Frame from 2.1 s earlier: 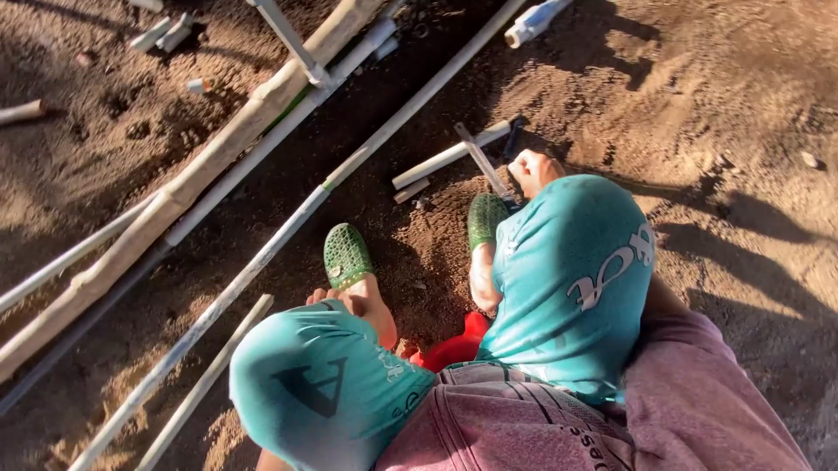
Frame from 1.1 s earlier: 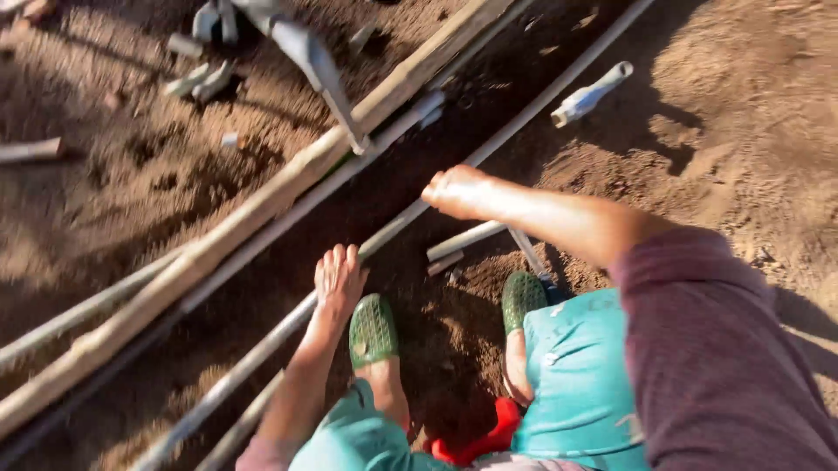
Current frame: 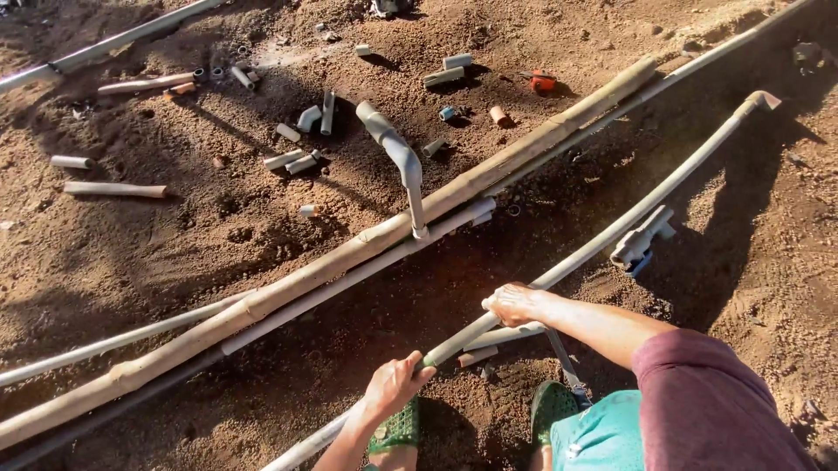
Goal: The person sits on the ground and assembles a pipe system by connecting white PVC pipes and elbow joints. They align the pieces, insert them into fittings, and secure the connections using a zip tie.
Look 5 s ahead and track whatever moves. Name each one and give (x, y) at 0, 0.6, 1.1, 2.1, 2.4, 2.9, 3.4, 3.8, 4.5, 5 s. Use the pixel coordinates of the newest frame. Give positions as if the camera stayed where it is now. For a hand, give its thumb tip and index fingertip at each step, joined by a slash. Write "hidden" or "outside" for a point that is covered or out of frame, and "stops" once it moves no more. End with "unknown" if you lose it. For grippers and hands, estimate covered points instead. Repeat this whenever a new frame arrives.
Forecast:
right hand: (506, 308)/(498, 312) (510, 304)/(501, 309) (513, 303)/(505, 310) (486, 325)/(467, 306) (485, 324)/(472, 308) (498, 312)/(489, 314) (498, 309)/(488, 309) (487, 322)/(475, 303) (492, 320)/(479, 317) (482, 314)/(466, 305)

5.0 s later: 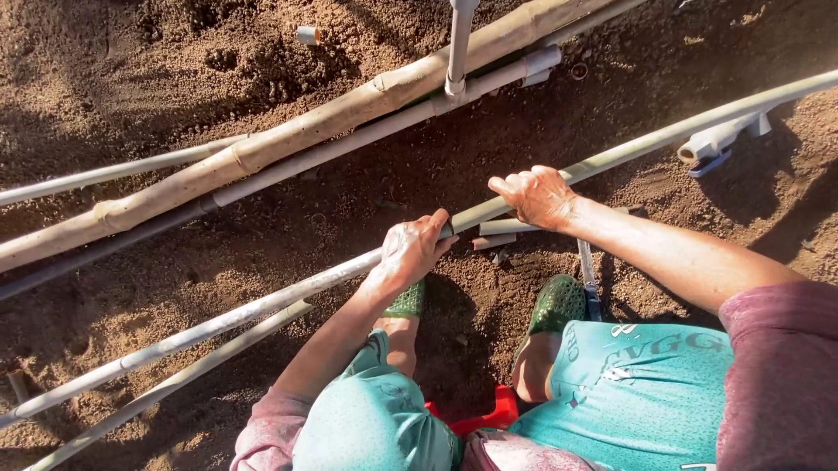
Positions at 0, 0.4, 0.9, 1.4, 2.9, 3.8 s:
right hand: (511, 195)/(495, 182) (512, 221)/(487, 205) (496, 210)/(486, 189) (515, 218)/(500, 205) (509, 207)/(507, 195) (498, 196)/(510, 197)

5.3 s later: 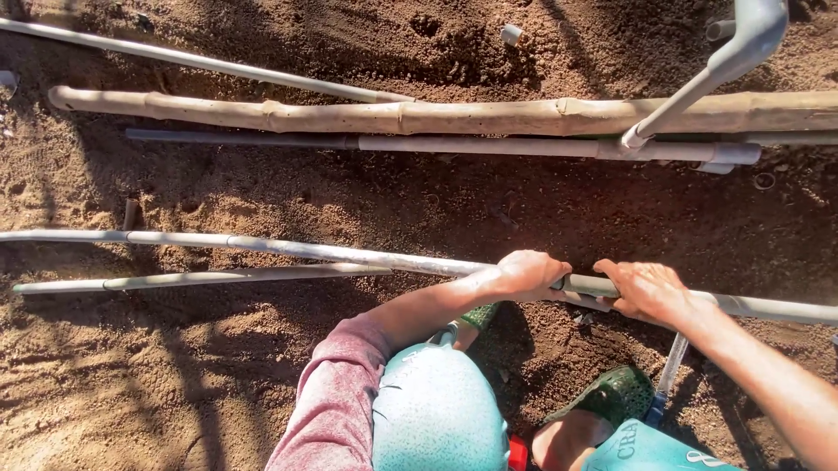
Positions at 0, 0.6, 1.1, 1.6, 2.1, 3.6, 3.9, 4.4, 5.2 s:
long PVC pipe with elbow end: (563, 281) (559, 280) (554, 276) (544, 277) (541, 275) (547, 272) (553, 273) (556, 274) (535, 294)
left hand: (573, 299)/(554, 278) (564, 304)/(553, 279) (557, 297)/(548, 275) (548, 297)/(541, 278) (547, 293)/(543, 277) (543, 284)/(540, 270) (556, 291)/(547, 272) (557, 288)/(545, 275) (537, 306)/(523, 293)
right hand: (616, 302)/(603, 266) (612, 290)/(602, 270) (609, 287)/(600, 260) (573, 278)/(590, 274) (586, 282)/(585, 263) (600, 279)/(591, 262) (594, 282)/(582, 265) (652, 245)/(661, 246) outside

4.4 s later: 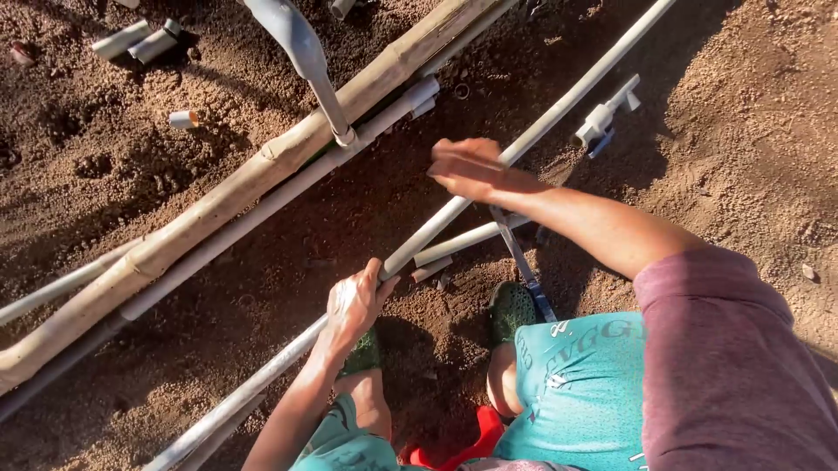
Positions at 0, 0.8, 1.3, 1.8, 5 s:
long PVC pipe with elbow end: (385, 272) (379, 304) (256, 372) (269, 406) outside
left hand: (394, 281)/(378, 280) (390, 311)/(371, 311) (259, 370)/(242, 363) (291, 384)/(246, 350) (276, 448)/(250, 454)
right hand: (432, 190)/(439, 185) (574, 103)/(575, 114) (494, 188)/(478, 180) (423, 258)/(407, 257) unknown

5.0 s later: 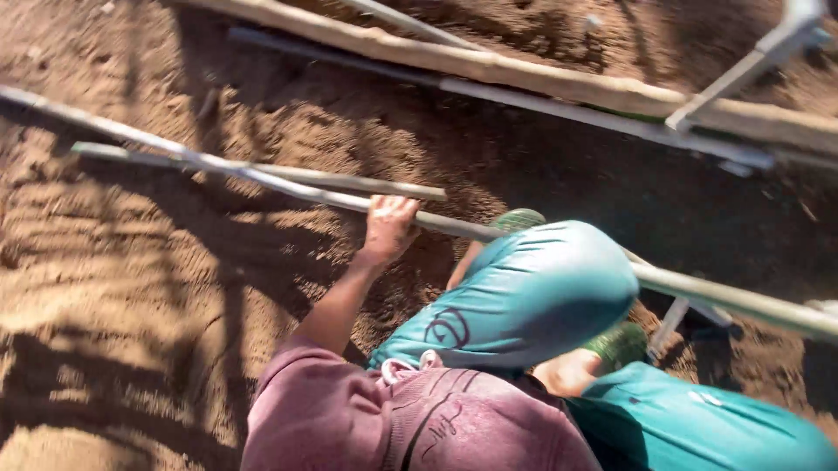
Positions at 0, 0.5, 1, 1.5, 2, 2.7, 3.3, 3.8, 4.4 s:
long PVC pipe with elbow end: (380, 208) (322, 178) (314, 178) (331, 179) (632, 244) (646, 242) (636, 237) (627, 226) (666, 206)
left hand: (416, 231)/(414, 213) (382, 196)/(379, 184) (391, 179)/(393, 175) (794, 236)/(834, 192) (785, 297)/(785, 285) (780, 295)/(785, 267) (809, 283)/(770, 264) (824, 265)/(789, 248) (831, 243)/(808, 227)

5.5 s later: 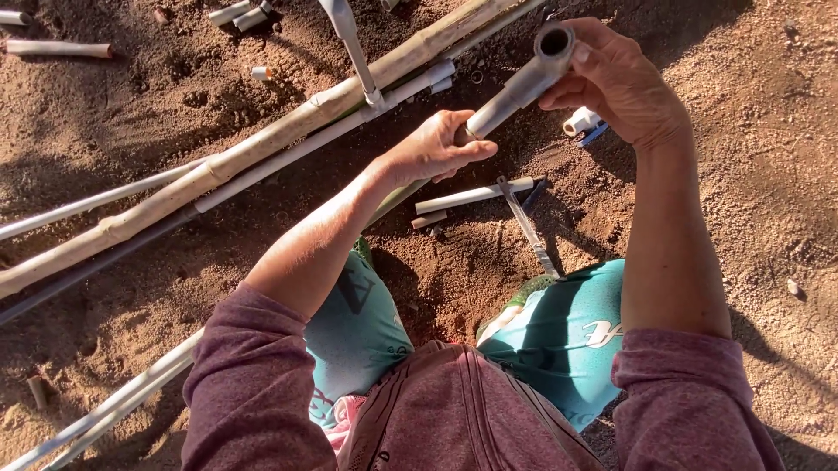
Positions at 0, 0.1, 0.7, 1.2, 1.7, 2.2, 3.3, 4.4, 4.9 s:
long PVC pipe with elbow end: (380, 212) (383, 214) (388, 212) (377, 221) (379, 222) (384, 217) (221, 320) (223, 290) (220, 295)
left hand: (491, 152)/(481, 147) (492, 150)/(481, 149) (496, 132)/(490, 143) (495, 131)/(479, 163) (492, 142)/(480, 154) (497, 141)/(475, 149) (497, 165)/(478, 148) (487, 127)/(469, 105) (473, 169)/(466, 138)
right hand: (571, 55)/(550, 43) (553, 39)/(543, 62) (559, 46)/(554, 35) (581, 14)/(537, 12) (561, 20)/(533, 24) (533, 35)/(527, 40) (513, 76)/(530, 78) (540, 73)/(553, 68) (533, 56)/(521, 57)

